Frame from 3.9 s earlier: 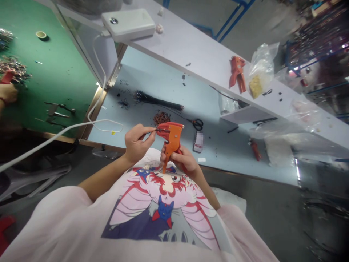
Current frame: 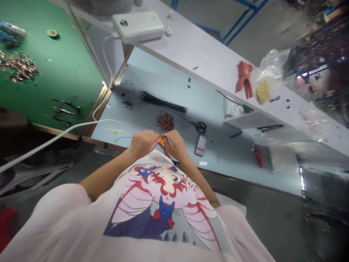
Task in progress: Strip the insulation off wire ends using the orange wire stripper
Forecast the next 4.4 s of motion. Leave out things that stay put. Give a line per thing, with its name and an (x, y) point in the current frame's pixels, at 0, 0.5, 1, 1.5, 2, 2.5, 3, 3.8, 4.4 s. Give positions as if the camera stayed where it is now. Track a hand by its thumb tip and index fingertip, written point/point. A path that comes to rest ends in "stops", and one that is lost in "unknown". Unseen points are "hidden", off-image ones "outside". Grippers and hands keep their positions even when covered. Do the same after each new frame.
orange wire stripper: (162, 143) (162, 143) (162, 143) (162, 143) (162, 143) (162, 143) (162, 143) (165, 144) (170, 137)
thin black wire: (159, 136) (156, 140) (156, 144) (136, 141) (146, 142) (162, 142) (164, 144) (154, 125) (152, 127)
left hand: (158, 137)/(156, 138) (155, 141)/(155, 143) (156, 144)/(157, 146) (140, 142)/(142, 142) (151, 140)/(151, 142) (166, 143)/(166, 145) (162, 145)/(169, 142) (154, 130)/(153, 129) (152, 130)/(151, 129)
right hand: (164, 138)/(160, 137) (164, 144)/(160, 143) (162, 144)/(161, 145) (178, 137)/(176, 139) (171, 129)/(168, 127) (169, 141)/(168, 144) (172, 138)/(171, 142) (165, 151)/(168, 145) (169, 144)/(164, 143)

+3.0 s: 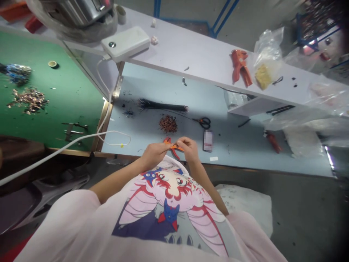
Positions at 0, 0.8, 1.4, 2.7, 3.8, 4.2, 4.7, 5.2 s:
orange wire stripper: (173, 147) (172, 147) (176, 140) (181, 144) (176, 143) (175, 140) (179, 136) (159, 142)
thin black wire: (170, 148) (158, 132) (156, 134) (167, 147) (165, 143) (165, 138) (150, 135) (151, 141)
left hand: (168, 149)/(175, 146) (158, 137)/(158, 135) (156, 137)/(156, 136) (169, 147)/(173, 147) (168, 143)/(170, 145) (167, 138)/(169, 139) (150, 137)/(151, 137) (155, 142)/(155, 142)
right hand: (177, 141)/(177, 145) (173, 153)/(175, 147) (176, 147)/(171, 146) (180, 153)/(170, 157) (174, 146)/(171, 155) (172, 136)/(173, 146) (173, 137)/(175, 141) (157, 141)/(157, 140)

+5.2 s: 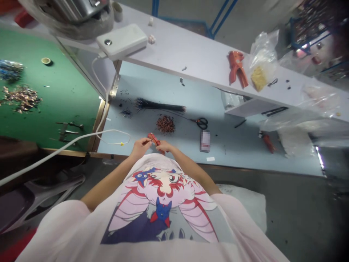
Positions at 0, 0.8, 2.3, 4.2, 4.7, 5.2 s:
orange wire stripper: (156, 142) (179, 140) (173, 140) (175, 141) (175, 143) (172, 144)
thin black wire: (148, 141) (161, 143) (160, 147) (156, 137) (154, 132) (156, 134)
left hand: (152, 142)/(152, 142) (163, 143)/(166, 143) (160, 148)/(162, 150) (157, 138)/(159, 137) (155, 132)/(156, 133) (157, 135)/(158, 134)
right hand: (154, 141)/(154, 140) (169, 147)/(171, 144) (164, 147)/(166, 145) (169, 148)/(168, 149) (169, 154)/(167, 151) (165, 156)/(163, 153)

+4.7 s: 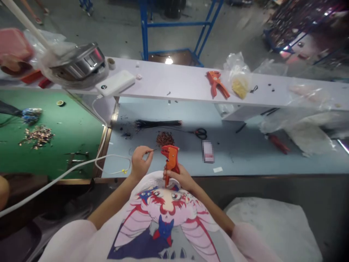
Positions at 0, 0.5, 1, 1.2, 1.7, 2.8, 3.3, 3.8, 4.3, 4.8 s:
right hand: (165, 172)/(165, 168) (163, 175)/(162, 171) (162, 173)/(162, 174) (161, 173)/(164, 178) (161, 172)/(164, 176) (164, 175)/(165, 174) (164, 176)/(164, 175) (163, 173)/(165, 177) stops

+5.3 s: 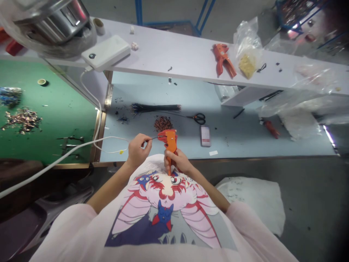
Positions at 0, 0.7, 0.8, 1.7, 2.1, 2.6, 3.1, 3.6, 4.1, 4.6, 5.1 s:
orange wire stripper: (171, 146) (168, 147) (168, 147) (167, 145) (169, 144) (172, 140) (167, 148) (161, 148) stops
thin black wire: (151, 139) (150, 140) (151, 140) (150, 140) (151, 139) (151, 139) (149, 140) (153, 142) (143, 142) (152, 147) (152, 149)
left hand: (150, 141)/(151, 143) (151, 141)/(151, 142) (151, 141)/(151, 142) (151, 140)/(153, 141) (153, 141)/(154, 141) (151, 141)/(152, 141) (150, 141)/(151, 144) (153, 144)/(154, 146) (144, 145)/(145, 146) (151, 149)/(154, 151) (148, 151)/(151, 152)
right hand: (166, 151)/(167, 158) (164, 156)/(163, 158) (165, 156)/(163, 158) (162, 153)/(168, 164) (170, 155)/(163, 157) (168, 148)/(168, 148) (171, 153)/(171, 147) (162, 142)/(158, 140) (175, 135)/(170, 134) (160, 145)/(159, 147) (166, 143)/(166, 143)

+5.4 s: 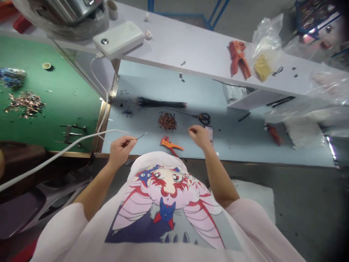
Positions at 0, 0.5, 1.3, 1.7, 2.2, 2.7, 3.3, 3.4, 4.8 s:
orange wire stripper: (170, 146) (169, 146) (174, 137) (181, 142) (182, 150) (184, 154) (183, 153) (183, 153) (174, 145)
thin black wire: (137, 138) (145, 138) (151, 134) (155, 137) (157, 140) (159, 141) (159, 140) (159, 140) (157, 137)
left hand: (134, 141)/(135, 141) (143, 141)/(143, 141) (151, 137)/(152, 135) (153, 139)/(155, 138) (157, 141)/(160, 139) (160, 142)/(163, 140) (160, 141)/(162, 140) (160, 142)/(162, 140) (156, 138)/(159, 138)
right hand: (190, 132)/(188, 131) (168, 147)/(171, 142) (177, 140)/(170, 138) (181, 152)/(170, 143) (181, 158)/(169, 153) (183, 161)/(171, 156) (181, 159)/(173, 159) (180, 160)/(173, 159) (175, 148)/(177, 144)

